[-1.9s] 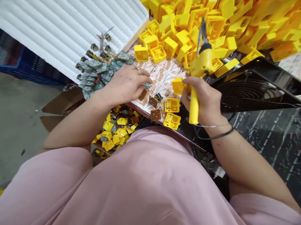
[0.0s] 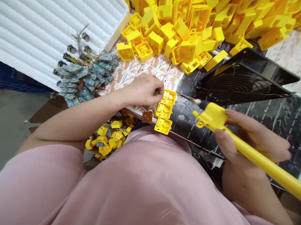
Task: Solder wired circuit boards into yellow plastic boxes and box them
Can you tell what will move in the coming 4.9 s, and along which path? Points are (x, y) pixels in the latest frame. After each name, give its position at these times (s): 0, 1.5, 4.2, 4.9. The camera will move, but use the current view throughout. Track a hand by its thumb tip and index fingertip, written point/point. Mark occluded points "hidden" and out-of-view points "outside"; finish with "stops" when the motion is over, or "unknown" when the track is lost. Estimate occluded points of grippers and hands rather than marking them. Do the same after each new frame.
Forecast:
yellow soldering gun: (221, 125) (219, 120) (229, 97) (160, 53)
yellow plastic box: (144, 51) (144, 51) (144, 51) (155, 75)
brown wired circuit board: hidden hidden (137, 98) (132, 90)
left hand: (158, 96)/(160, 96) (162, 96)/(161, 96) (142, 84)/(144, 83) (134, 93)/(135, 84)
right hand: (208, 128)/(236, 110) (206, 126)/(213, 117) (196, 108)/(198, 93) (153, 80)/(149, 70)

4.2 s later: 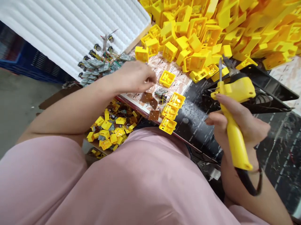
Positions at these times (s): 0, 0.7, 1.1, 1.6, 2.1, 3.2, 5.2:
yellow soldering gun: (233, 103) (173, 61) (176, 62) (175, 63) (181, 70) (185, 78) (225, 129)
yellow plastic box: (168, 126) (168, 126) (168, 126) (168, 126) (168, 126) (153, 128) hidden
yellow plastic box: (167, 79) (164, 78) (166, 79) (166, 80) (171, 88) (172, 92) (174, 111)
brown wired circuit board: (146, 97) (143, 89) hidden hidden hidden hidden hidden
left hand: (154, 85)/(155, 85) (145, 92)/(146, 85) (156, 91)/(156, 91) (153, 92)/(153, 95) (150, 96)/(151, 96) (153, 96)/(153, 98) (164, 105)/(165, 105)
right hand: (202, 111)/(205, 97) (163, 83)/(161, 74) (164, 85)/(163, 74) (165, 85)/(162, 76) (171, 94)/(169, 83) (171, 98)/(170, 87) (195, 133)/(198, 123)

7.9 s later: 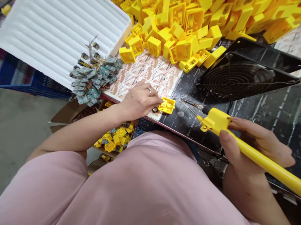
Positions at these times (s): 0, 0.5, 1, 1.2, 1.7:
yellow soldering gun: (223, 128) (208, 130) (200, 131) (196, 131) (196, 131)
left hand: (159, 99)/(160, 101) (158, 104)/(157, 107) (159, 105)/(157, 106) stops
right hand: (216, 128)/(233, 116) (202, 133)/(219, 113) unknown

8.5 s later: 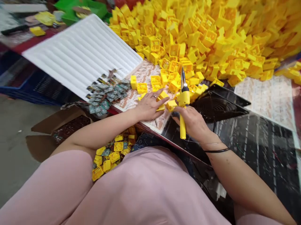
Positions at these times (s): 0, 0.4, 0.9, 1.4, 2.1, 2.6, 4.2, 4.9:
yellow soldering gun: (183, 103) (182, 92) (206, 122) (208, 133) (211, 127) (205, 129) (216, 130) (193, 142)
yellow plastic box: (172, 105) (171, 102) (186, 133) (191, 132) (193, 132) (191, 133) (192, 130) (192, 130)
yellow plastic box: hidden (160, 87) (172, 114) (176, 116) (177, 125) stops
yellow plastic box: hidden (155, 93) (158, 120) (159, 120) (161, 120) stops
left hand: (163, 112)/(169, 99) (158, 92)/(162, 80) (167, 112)/(174, 99) (173, 124)/(177, 114) (161, 126)/(167, 116) (137, 99)/(142, 82) (153, 114)/(155, 115) (156, 116)/(156, 117)
right hand: (176, 115)/(173, 111) (175, 103)/(171, 98) (184, 131)/(190, 125) (188, 138)/(192, 133) (191, 134)/(197, 129) (190, 134)/(188, 126) (221, 146)/(242, 120) (189, 145)/(196, 140)

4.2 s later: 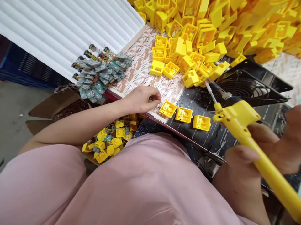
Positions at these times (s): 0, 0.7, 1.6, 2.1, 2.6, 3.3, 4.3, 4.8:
yellow soldering gun: (241, 125) (204, 136) (192, 137) (208, 134) (209, 135) (195, 131) (201, 132) (214, 126)
wired circuit board with buzzer: (151, 99) (157, 101) (156, 103) (156, 103) (156, 102) (160, 101) hidden hidden
left hand: (157, 101)/(159, 102) (160, 104)/(160, 105) (157, 107)/(158, 108) (158, 107)/(158, 108) (162, 103)/(162, 105) stops
right hand: (244, 145)/(289, 114) (198, 138)/(210, 136) (185, 139)/(193, 144) (201, 137)/(211, 131) (199, 136)/(216, 127) (190, 133)/(199, 138) (195, 133)/(202, 125) unknown

